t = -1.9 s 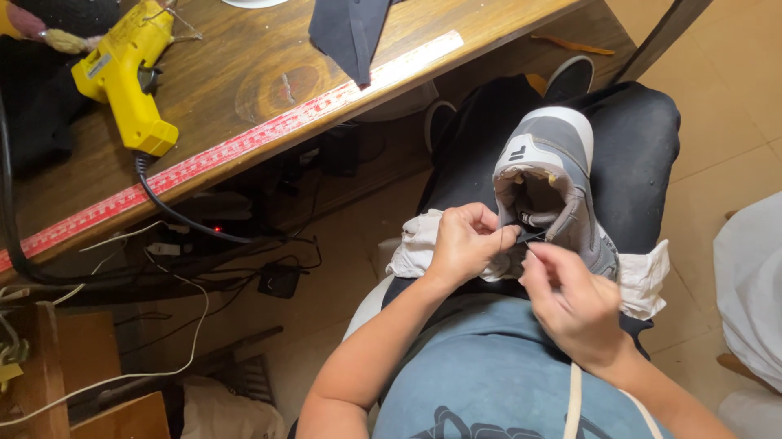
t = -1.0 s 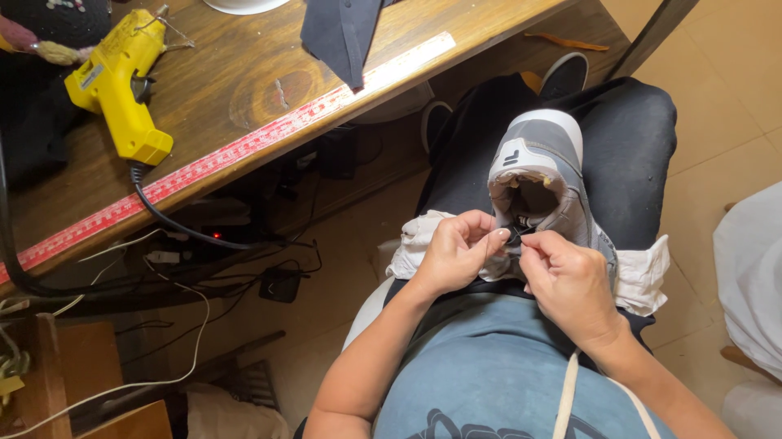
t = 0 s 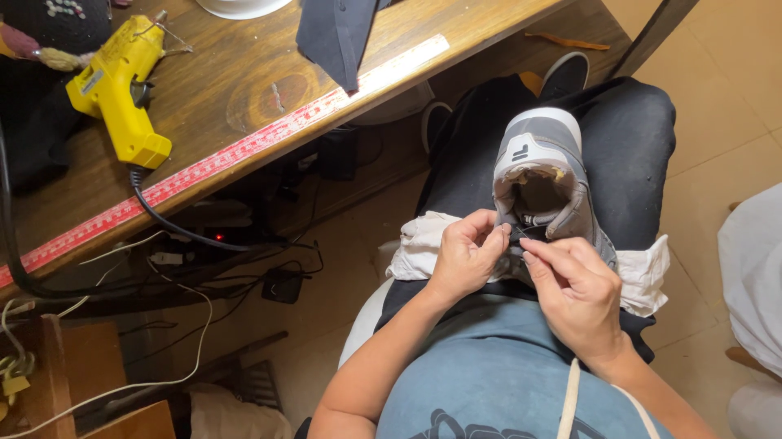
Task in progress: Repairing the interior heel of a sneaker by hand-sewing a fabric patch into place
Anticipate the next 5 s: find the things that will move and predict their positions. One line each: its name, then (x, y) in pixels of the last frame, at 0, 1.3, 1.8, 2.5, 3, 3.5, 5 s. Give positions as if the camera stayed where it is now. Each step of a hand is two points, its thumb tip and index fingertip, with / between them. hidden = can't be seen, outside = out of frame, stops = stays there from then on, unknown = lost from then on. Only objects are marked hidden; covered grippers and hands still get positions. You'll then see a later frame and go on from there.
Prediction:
left hand: (506, 226)/(513, 231) (501, 225)/(509, 231) (503, 225)/(512, 228) (503, 228)/(507, 231) (500, 231)/(484, 246) (504, 233)/(488, 244) (514, 229)/(515, 226)
right hand: (530, 251)/(524, 245) (511, 255)/(519, 237) (513, 252)/(529, 223) (533, 234)/(530, 240) (441, 243)/(431, 241) (532, 236)/(526, 232) (544, 196)/(539, 210)

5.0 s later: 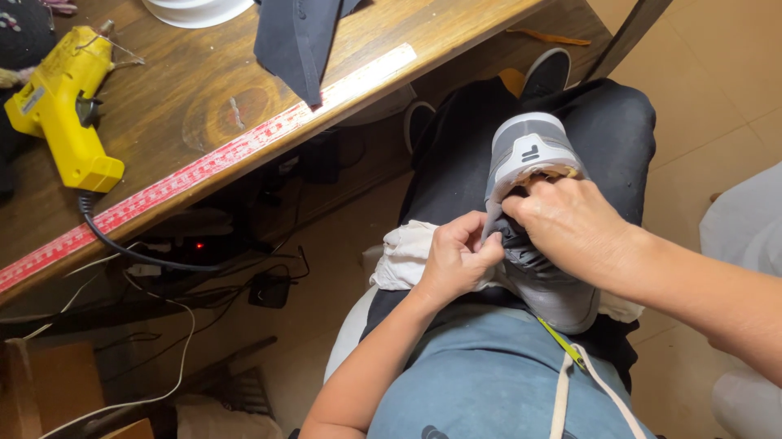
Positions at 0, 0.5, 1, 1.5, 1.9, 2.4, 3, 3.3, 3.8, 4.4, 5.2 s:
left hand: (496, 237)/(498, 233) (500, 236)/(502, 233) (500, 236)/(502, 233) (499, 234)/(503, 232) (502, 233)/(507, 227) (503, 232)/(508, 228) (499, 233)/(505, 230) (501, 233)/(506, 232) (503, 233)/(490, 249) (492, 235)/(497, 239) (492, 236)/(498, 234)
right hand: (525, 203)/(521, 217) (529, 203)/(522, 219) (527, 205)/(523, 218) (523, 209)/(523, 224) (527, 207)/(527, 217) (526, 208)/(528, 217) (527, 224)/(516, 211) (519, 222)/(516, 215) (536, 237)/(527, 227) (523, 239)/(524, 239) (521, 232)/(520, 222)

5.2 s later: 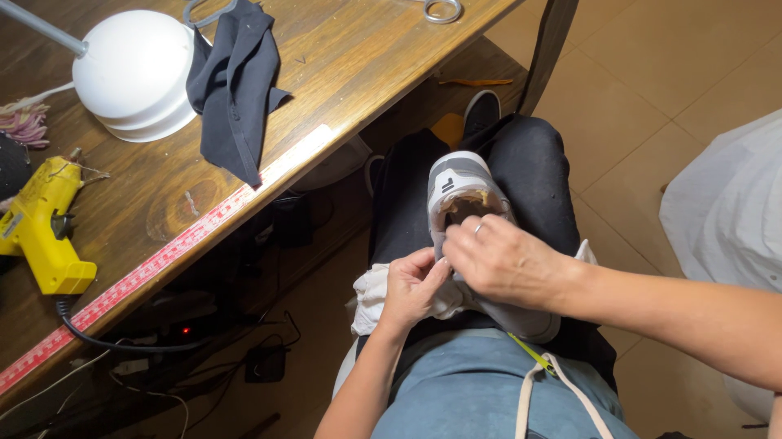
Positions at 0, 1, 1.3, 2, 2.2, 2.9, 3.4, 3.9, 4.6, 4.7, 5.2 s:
right hand: (453, 255)/(453, 246) (457, 254)/(458, 243) (449, 256)/(446, 253) (601, 298)/(600, 308) (565, 283)/(561, 290) (498, 241)/(463, 242) (476, 233)/(462, 234) (463, 222)/(457, 238) (469, 224)/(462, 237) (470, 222)/(462, 236) (473, 218)/(472, 233)

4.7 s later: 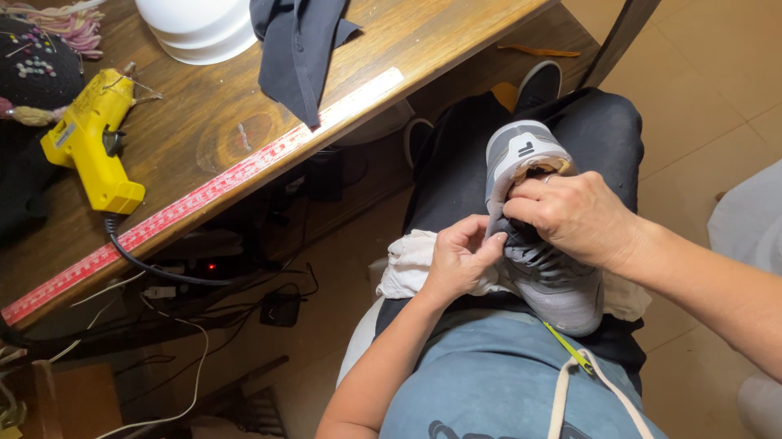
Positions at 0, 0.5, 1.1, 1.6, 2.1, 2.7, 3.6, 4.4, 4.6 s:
right hand: (530, 201)/(518, 214) (533, 197)/(528, 213) (521, 198)/(516, 205) (526, 223)/(518, 208) (523, 225)/(522, 209) (533, 199)/(522, 207) (522, 206)/(529, 213) (536, 238)/(529, 228) (536, 244)/(524, 237)

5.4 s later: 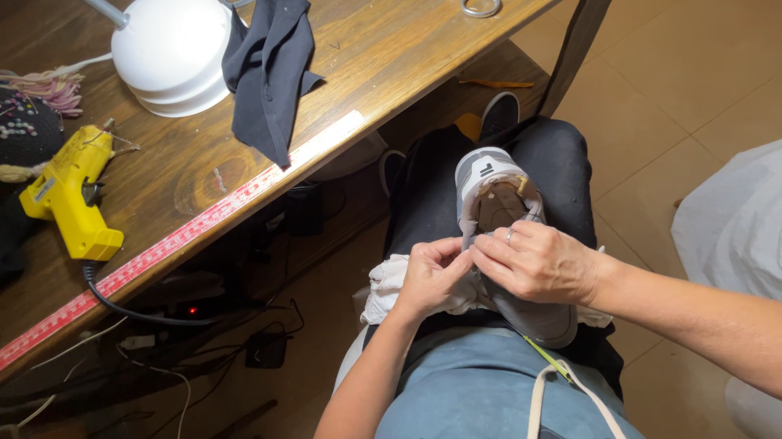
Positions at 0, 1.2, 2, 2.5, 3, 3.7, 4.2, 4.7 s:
sewing needle with thread: hidden hidden hidden hidden hidden (509, 255) (581, 179) hidden
left hand: (479, 253)/(482, 247) (480, 252)/(482, 246) (479, 259)/(477, 254) (481, 261)/(477, 257) (488, 255)/(481, 250) (494, 218)/(489, 220) (477, 218)/(482, 218) (491, 222)/(483, 206)

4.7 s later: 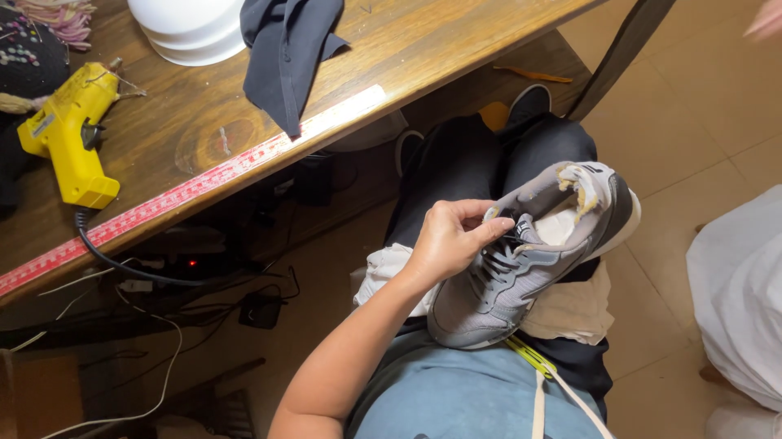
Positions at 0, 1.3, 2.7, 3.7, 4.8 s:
gray and white sneaker: (530, 251) (530, 253) (531, 260) (533, 261) (543, 263)
left hand: (508, 226)/(502, 207) (507, 213)/(511, 218) (521, 212)/(522, 221) (521, 243)/(534, 234) (532, 227)/(528, 218)
right hand: (742, 142)/(690, 149) (535, 194)/(538, 201) (549, 201)/(554, 211) (568, 202)/(560, 206) (574, 200)/(564, 210)

